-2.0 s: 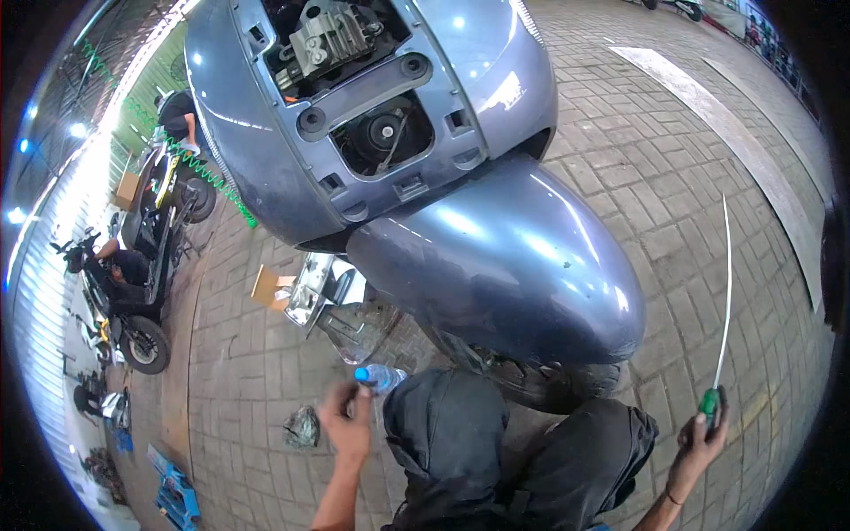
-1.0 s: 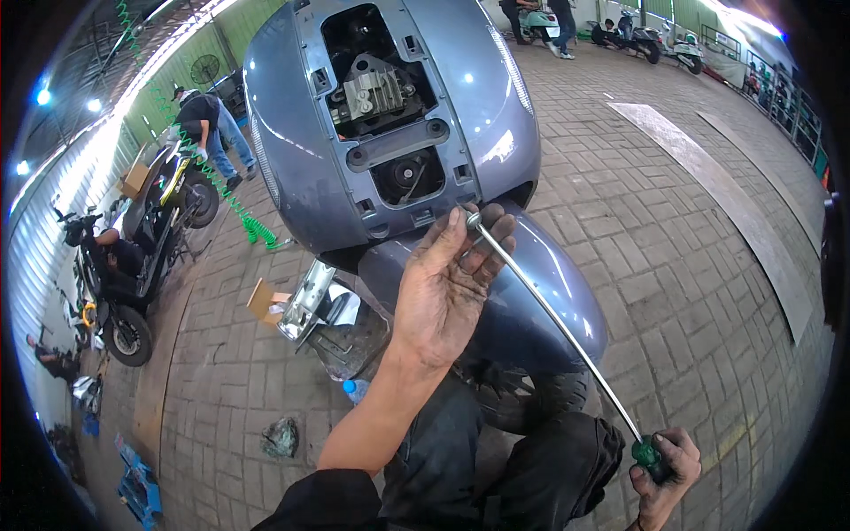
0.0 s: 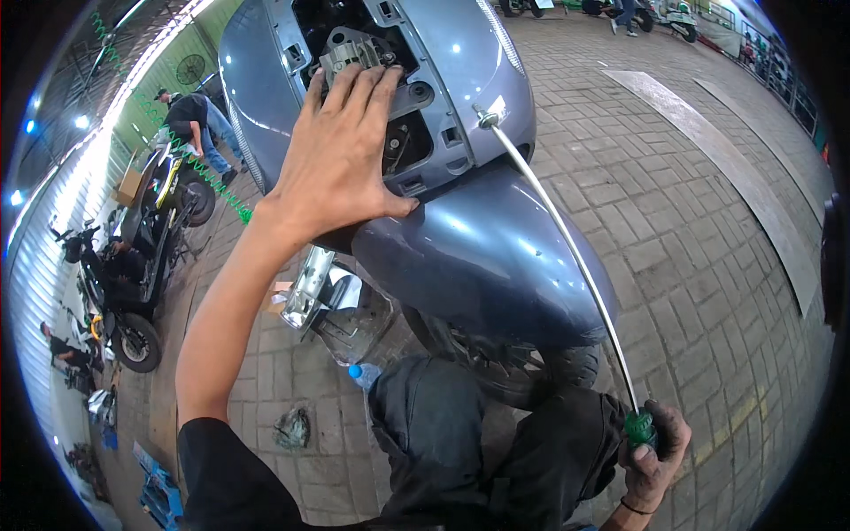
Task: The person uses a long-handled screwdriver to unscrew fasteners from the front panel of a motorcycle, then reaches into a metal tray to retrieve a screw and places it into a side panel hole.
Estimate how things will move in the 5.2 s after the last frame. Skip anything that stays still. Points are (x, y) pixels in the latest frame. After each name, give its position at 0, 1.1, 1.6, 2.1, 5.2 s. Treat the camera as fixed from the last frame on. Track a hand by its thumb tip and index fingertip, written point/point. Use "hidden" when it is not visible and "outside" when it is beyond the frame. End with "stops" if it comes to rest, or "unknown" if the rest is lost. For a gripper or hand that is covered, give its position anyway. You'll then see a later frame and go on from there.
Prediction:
long screwdriver with green handle: (591, 285) (588, 274) (644, 230) (711, 165) (548, 120)
silver screw with washer: (486, 118) (435, 90) (433, 88) (431, 86) hidden
left hand: (397, 187)/(397, 66) (401, 177)/(398, 68) (404, 184)/(389, 77) (403, 184)/(390, 83) (504, 74)/(550, 72)
right hand: (636, 452)/(656, 406) (610, 434)/(654, 387) unknown

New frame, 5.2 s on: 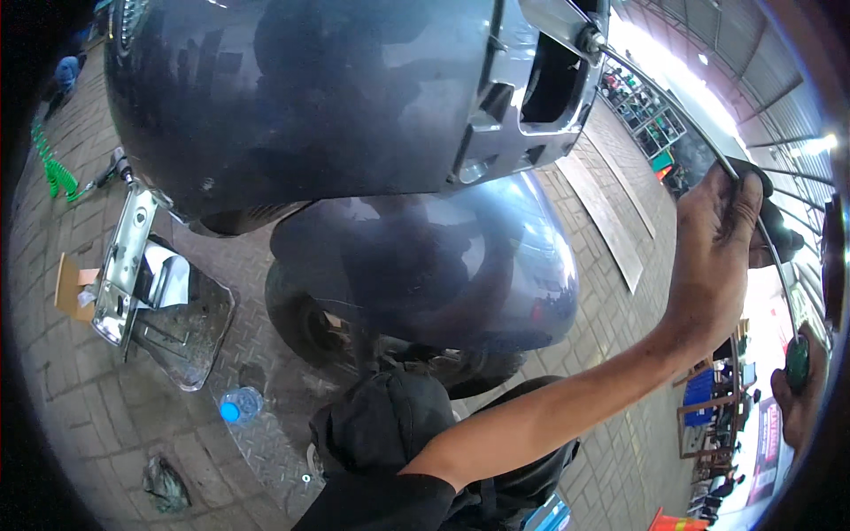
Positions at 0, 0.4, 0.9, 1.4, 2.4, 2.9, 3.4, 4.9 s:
long screwdriver with green handle: (760, 223) (757, 236) (735, 226) (739, 235) (749, 258) (767, 253) (774, 259) (775, 255)
silver screw with washer: hidden (587, 41) (580, 39) (576, 37) (601, 51) (605, 38) hidden (602, 31)
left hand: (748, 166)/(764, 193) (751, 167)/(760, 198) (745, 167)/(758, 198) (725, 156)/(746, 185) (738, 166)/(748, 192) (736, 158)/(755, 194) (744, 151)/(759, 189) (744, 155)/(754, 199)

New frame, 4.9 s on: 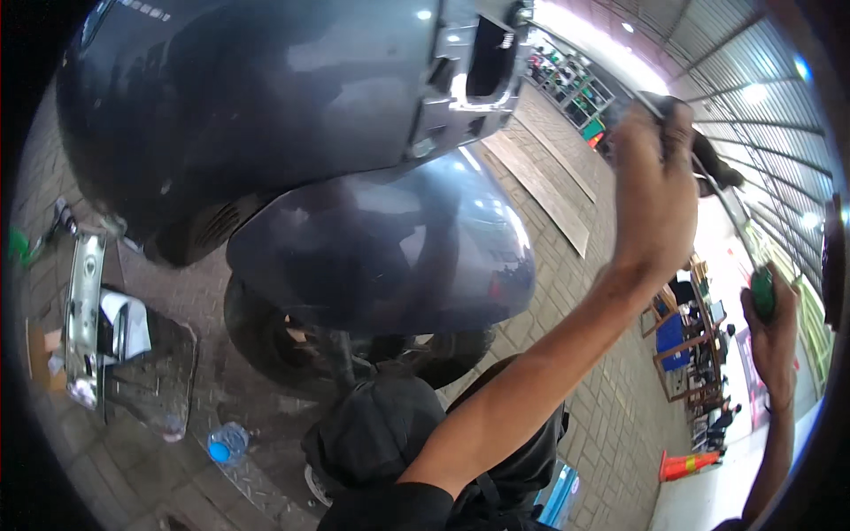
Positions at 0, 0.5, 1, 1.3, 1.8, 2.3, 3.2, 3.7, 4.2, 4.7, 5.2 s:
long screwdriver with green handle: (715, 189) (684, 230) (590, 265) (570, 239) (567, 227) (453, 334) (465, 255) (432, 328) (438, 351) (452, 357) (522, 440)
silver screw with washer: hidden hidden hidden hidden hidden (249, 392) hidden hidden (343, 310) (449, 200) (351, 153)
left hand: (670, 105)/(684, 142) (689, 161)/(683, 178) (269, 481)/(262, 479) (320, 520)/(295, 508) (308, 505)/(301, 500) (243, 422)/(241, 386) (314, 498)/(304, 488) (273, 487)/(272, 485) (303, 316)/(326, 288) (451, 162)/(413, 194) (399, 51)/(439, 114)
right hand: (750, 295)/(767, 263) (666, 341)/(683, 317) (542, 334)/(546, 329) (527, 322)/(532, 315) (540, 318)/(545, 311) (562, 384)/(562, 353) (544, 353)/(546, 318) (546, 372)/(546, 331) (554, 371)/(543, 333) (577, 374)/(550, 355) (685, 458)/(640, 448)

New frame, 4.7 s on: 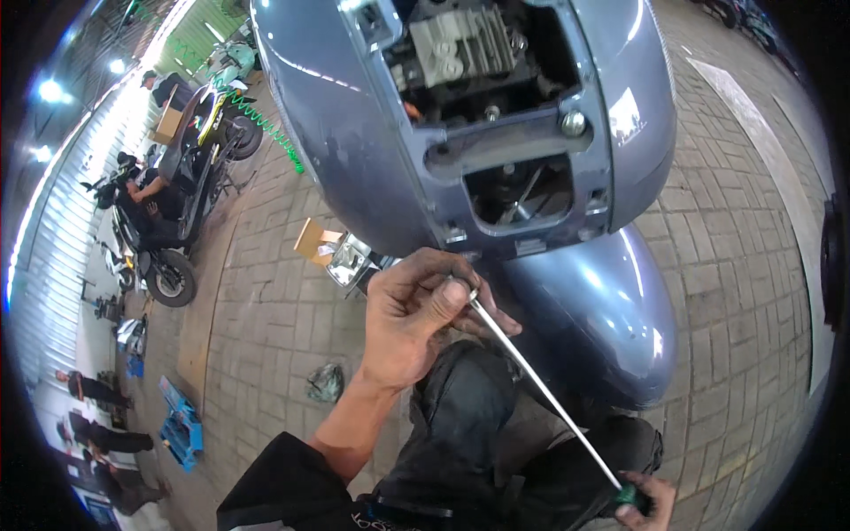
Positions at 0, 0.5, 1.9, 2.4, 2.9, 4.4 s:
long screwdriver with green handle: (555, 402) (472, 462) (443, 485) (432, 474) (445, 489) (424, 500)
silver screw with washer: (470, 293) (442, 250) (430, 299) (443, 318) (423, 284) (430, 255)
left hand: (448, 278)/(468, 281) (418, 220)/(459, 247) (454, 305)/(474, 328) (458, 273)/(470, 298) (446, 248)/(455, 270) (447, 229)/(452, 239)
right hand: (610, 504)/(622, 471) outside unknown

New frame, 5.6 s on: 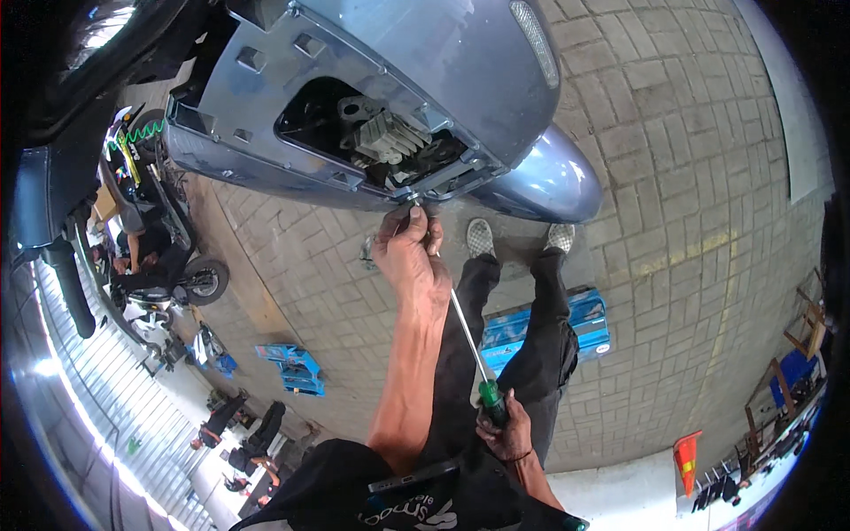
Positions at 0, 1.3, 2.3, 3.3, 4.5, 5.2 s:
long screwdriver with green handle: (461, 316) (460, 308) (462, 306) (451, 305) stops
left hand: (420, 205)/(418, 208) (348, 212)/(428, 193) (397, 165)/(429, 168) (391, 159)/(434, 168) (387, 157)/(431, 165) (378, 166)/(414, 172)
right hand: (512, 392)/(489, 400) (507, 393)/(497, 384) (509, 380)/(501, 383) (530, 365)/(512, 367) (512, 382)/(500, 378) (488, 390)/(504, 368)

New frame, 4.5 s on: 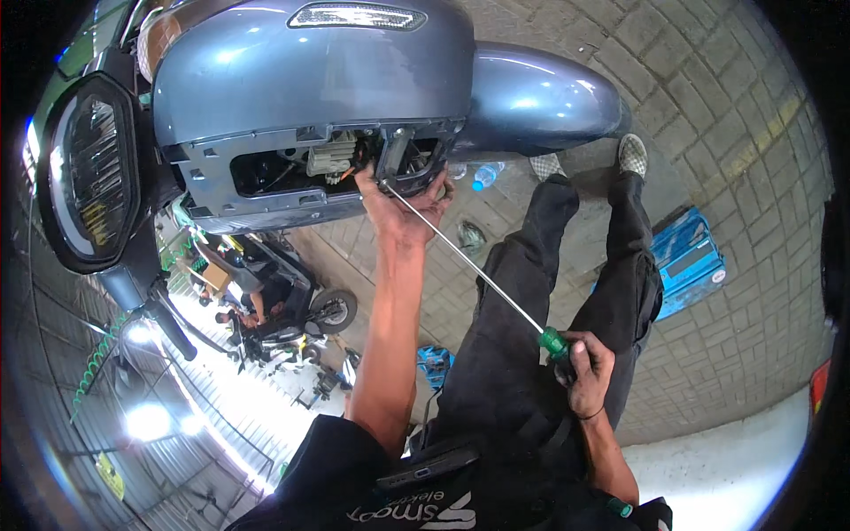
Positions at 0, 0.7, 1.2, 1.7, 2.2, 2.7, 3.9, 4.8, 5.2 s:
long screwdriver with green handle: (483, 276) (480, 273) (476, 281) (468, 290) (482, 285) (476, 284) (497, 260) (489, 268) (491, 268)
left hand: (364, 161)/(414, 146) (363, 171)/(407, 158) (366, 170)/(406, 156) (363, 170)/(408, 158) (406, 204)/(418, 213) (417, 200)/(423, 219) (386, 195)/(368, 176) stops
right hand: (571, 341)/(562, 338) (547, 353)/(561, 326) (543, 350)/(543, 334) (535, 357)/(520, 358) (609, 349)/(593, 321) (642, 354)/(636, 313) (577, 339)/(570, 331) (571, 319)/(570, 330) (560, 347)/(576, 330)

